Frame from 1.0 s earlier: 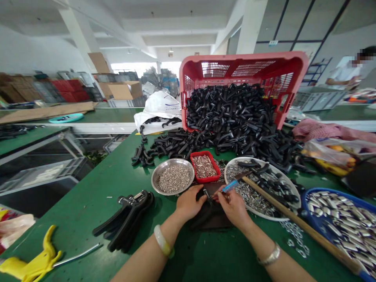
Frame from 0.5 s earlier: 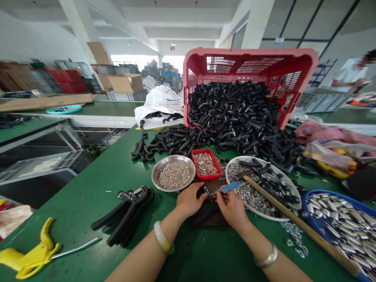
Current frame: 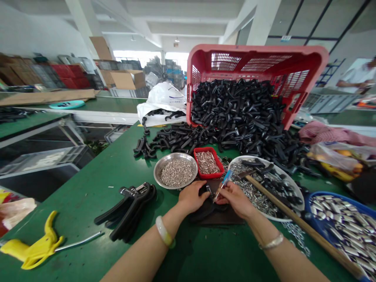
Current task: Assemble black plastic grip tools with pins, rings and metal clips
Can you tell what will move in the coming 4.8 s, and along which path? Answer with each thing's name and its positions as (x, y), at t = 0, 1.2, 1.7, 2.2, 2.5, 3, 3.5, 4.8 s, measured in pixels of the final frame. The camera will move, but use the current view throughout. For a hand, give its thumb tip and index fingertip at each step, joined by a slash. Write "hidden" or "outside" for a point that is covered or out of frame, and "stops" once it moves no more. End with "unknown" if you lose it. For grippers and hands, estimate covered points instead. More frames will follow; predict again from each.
blue-handled pin tool: (226, 179) hidden (206, 158) stops
left hand: (209, 192)/(207, 181) (179, 178)/(177, 176) (178, 173)/(178, 173) (175, 174)/(175, 175) (181, 180)/(182, 179) (187, 176)/(188, 176) (211, 195)/(211, 195) (217, 191)/(217, 192)
right hand: (217, 188)/(220, 188) (202, 164)/(202, 164) (184, 173)/(184, 173) unknown

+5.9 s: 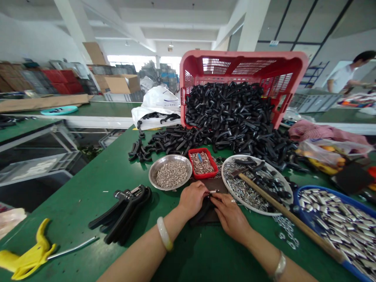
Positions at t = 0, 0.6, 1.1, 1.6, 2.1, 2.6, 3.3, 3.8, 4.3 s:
black hand grip with spring: (206, 205) (208, 205) (206, 208) (207, 206) (209, 202) (209, 202) (202, 203) (204, 201) (132, 200)
wooden-handled hammer: (280, 208) (280, 208) (280, 208) (273, 201) (262, 216) (260, 220) (251, 224) (262, 202) (270, 189)
left hand: (207, 193)/(208, 194) (207, 196)/(206, 197) (207, 196)/(218, 189) (206, 198)/(212, 191) (212, 218)/(211, 200) (208, 220)/(212, 199) (205, 216)/(201, 195) (205, 222)/(201, 195) (128, 208)/(116, 197)
right hand: (219, 209)/(210, 199) (220, 210)/(211, 201) (220, 211)/(212, 201) (288, 215)/(280, 205) (284, 244)/(271, 217) (289, 251)/(275, 222) (279, 255)/(261, 226) unknown

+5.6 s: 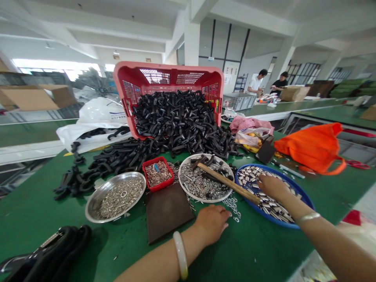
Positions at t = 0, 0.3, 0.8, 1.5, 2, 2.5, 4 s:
small metal eye ring: hidden hidden (203, 227) (196, 233) (198, 238) (193, 233) (187, 228)
left hand: (227, 226)/(230, 215) (229, 219)/(230, 217) (212, 218)/(208, 216) (201, 233)/(195, 229) (202, 238)/(195, 235) (197, 232)/(190, 229) (183, 230)/(184, 227)
right hand: (258, 182)/(259, 182) (257, 180)/(261, 180) (260, 178)/(265, 181) (265, 176)/(269, 187) (253, 187)/(257, 185) unknown

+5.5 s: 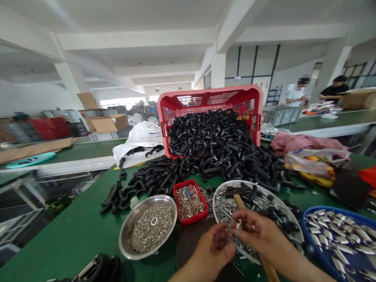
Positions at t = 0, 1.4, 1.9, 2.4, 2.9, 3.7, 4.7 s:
metal coil spring: (233, 226) (202, 218) (203, 224) (202, 225) (194, 214) (238, 224) (216, 256)
left hand: (233, 244)/(229, 226) (198, 225)/(201, 217) (200, 229)/(202, 225) (198, 231)/(200, 225) (192, 221)/(194, 214) (196, 192)/(202, 188) (223, 271)/(226, 277)
right hand: (235, 232)/(230, 223) (204, 158)/(212, 158) (202, 171)/(204, 161) (195, 157)/(200, 155) (191, 181)/(190, 173) (230, 230)/(233, 222) (210, 253)/(213, 247)

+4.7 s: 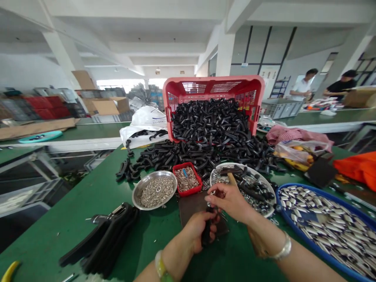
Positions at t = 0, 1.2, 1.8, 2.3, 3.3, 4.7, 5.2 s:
metal coil spring: (210, 203) (194, 202) (198, 203) (198, 204) hidden (187, 193) (189, 196)
black plastic grip handle: (207, 227) (193, 222) (196, 223) (195, 224) (194, 219) (185, 206) (187, 208)
left hand: (214, 213)/(215, 217) (193, 200)/(201, 207) (198, 201)/(203, 212) (198, 201)/(202, 211) (193, 198)/(200, 206) (193, 196)/(193, 203) (197, 198)/(197, 205)
right hand: (206, 197)/(208, 196) (227, 194)/(226, 195) (220, 198)/(222, 200) (198, 212)/(203, 206) (243, 188)/(243, 185) (200, 197)/(205, 212) (201, 200)/(205, 215)

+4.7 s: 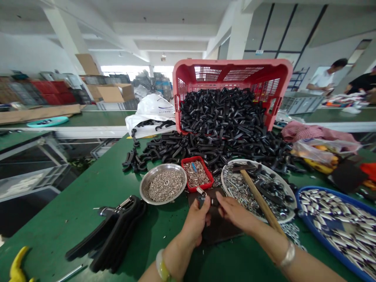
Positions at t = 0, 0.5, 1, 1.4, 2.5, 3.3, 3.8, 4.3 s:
wooden-handled hammer: (260, 202) (260, 202) (260, 202) (260, 202) (260, 202) (274, 205) (274, 212) (278, 214)
metal coil spring: (200, 191) (203, 194) (214, 203) (223, 210) stops
black plastic grip handle: (203, 208) (205, 210) (210, 214) (209, 213) (213, 215) (210, 211) stops
left hand: (209, 195)/(207, 203) (213, 198)/(211, 205) (217, 229)/(210, 210) (212, 228)/(205, 208) (217, 232)/(209, 208) (196, 171)/(194, 172) (205, 190)/(206, 186) (217, 200)/(213, 201)
right hand: (217, 197)/(220, 213) (218, 200)/(220, 217) (223, 212)/(217, 210) (225, 214)/(218, 209) (227, 212)/(224, 212) (261, 211)/(257, 210) (267, 215)/(267, 201) (268, 213)/(265, 201)

